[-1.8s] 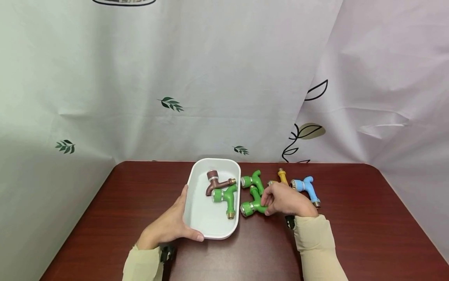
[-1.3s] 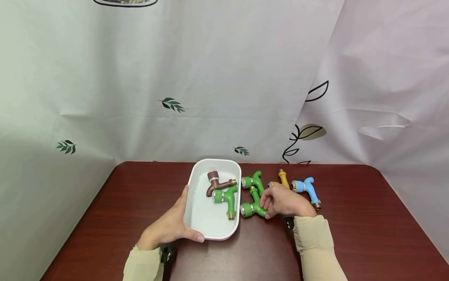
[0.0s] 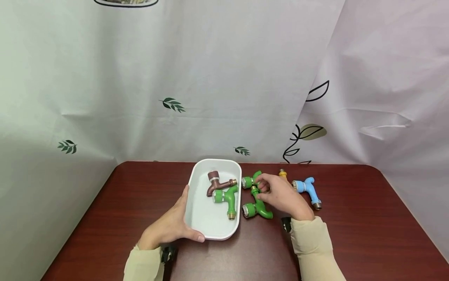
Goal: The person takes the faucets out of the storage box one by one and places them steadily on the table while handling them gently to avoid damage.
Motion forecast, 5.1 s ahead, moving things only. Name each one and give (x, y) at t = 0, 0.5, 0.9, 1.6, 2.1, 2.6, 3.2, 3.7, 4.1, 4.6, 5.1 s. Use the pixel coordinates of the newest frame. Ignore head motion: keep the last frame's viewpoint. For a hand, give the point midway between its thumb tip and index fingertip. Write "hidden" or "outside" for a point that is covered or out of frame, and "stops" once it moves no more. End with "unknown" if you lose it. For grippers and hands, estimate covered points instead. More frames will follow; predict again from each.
green faucet: (228, 198) (228, 198) (228, 198) (228, 198) (228, 198) (228, 198) (223, 195) (223, 199) (225, 206) stops
right hand: (253, 192) (245, 188) (232, 191) (217, 203) (217, 205) (215, 207) (216, 209) (215, 211) (215, 214) (215, 215) (214, 209)

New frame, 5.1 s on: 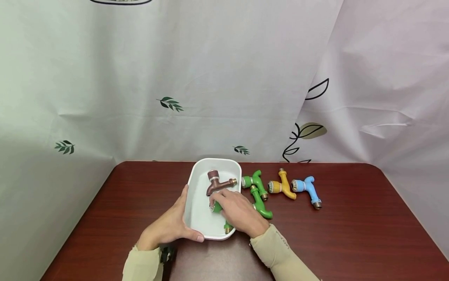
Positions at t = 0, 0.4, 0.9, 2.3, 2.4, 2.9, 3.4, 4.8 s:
green faucet: (222, 210) (222, 211) (224, 211) (225, 206) (226, 205) (230, 201) (238, 197) (255, 201)
right hand: (213, 209) (211, 209) (210, 210) (211, 200) (211, 200) (216, 195) (226, 190) (242, 194)

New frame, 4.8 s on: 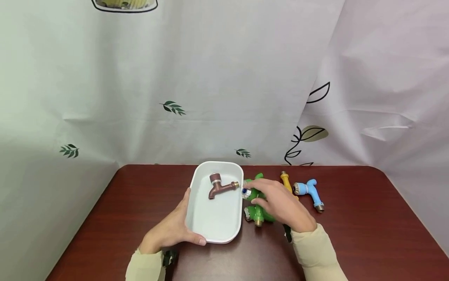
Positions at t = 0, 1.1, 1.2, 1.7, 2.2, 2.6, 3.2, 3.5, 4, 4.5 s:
green faucet: (257, 203) (276, 203) (279, 205) (285, 208) (287, 211) (288, 214) (287, 215) stops
right hand: (245, 197) (264, 201) (265, 201) (271, 205) (272, 210) stops

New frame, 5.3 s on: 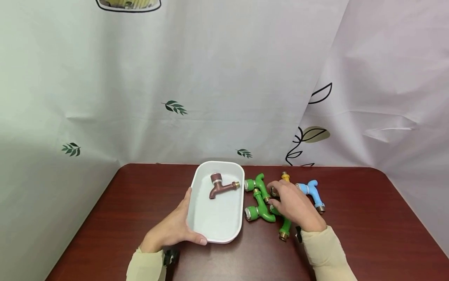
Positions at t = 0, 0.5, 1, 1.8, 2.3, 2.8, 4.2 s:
brown faucet: (220, 187) (220, 187) (220, 187) (220, 187) (220, 187) (219, 187) (215, 196)
right hand: (266, 197) (256, 192) (236, 193) (219, 198) (215, 198) (214, 202) (206, 205)

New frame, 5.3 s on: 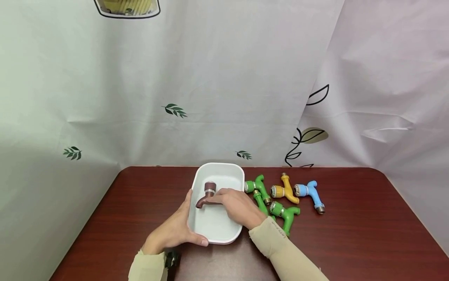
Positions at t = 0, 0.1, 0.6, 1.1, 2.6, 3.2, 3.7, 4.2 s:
brown faucet: (210, 197) (210, 196) (211, 194) (214, 193) (233, 187) (241, 187) (249, 188) (259, 192)
right hand: (205, 207) (206, 206) (211, 203) (218, 200) (233, 199) (243, 200) (252, 203) (263, 207)

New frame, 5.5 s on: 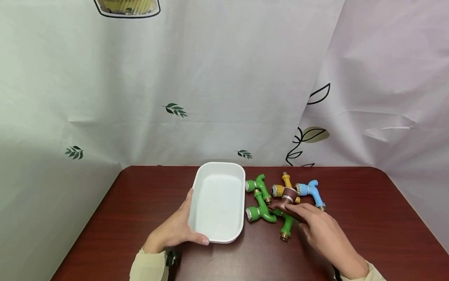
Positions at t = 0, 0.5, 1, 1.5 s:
brown faucet: (287, 203) (296, 208) (303, 214) (308, 222)
right hand: (292, 216) (304, 222) (313, 228) (319, 236)

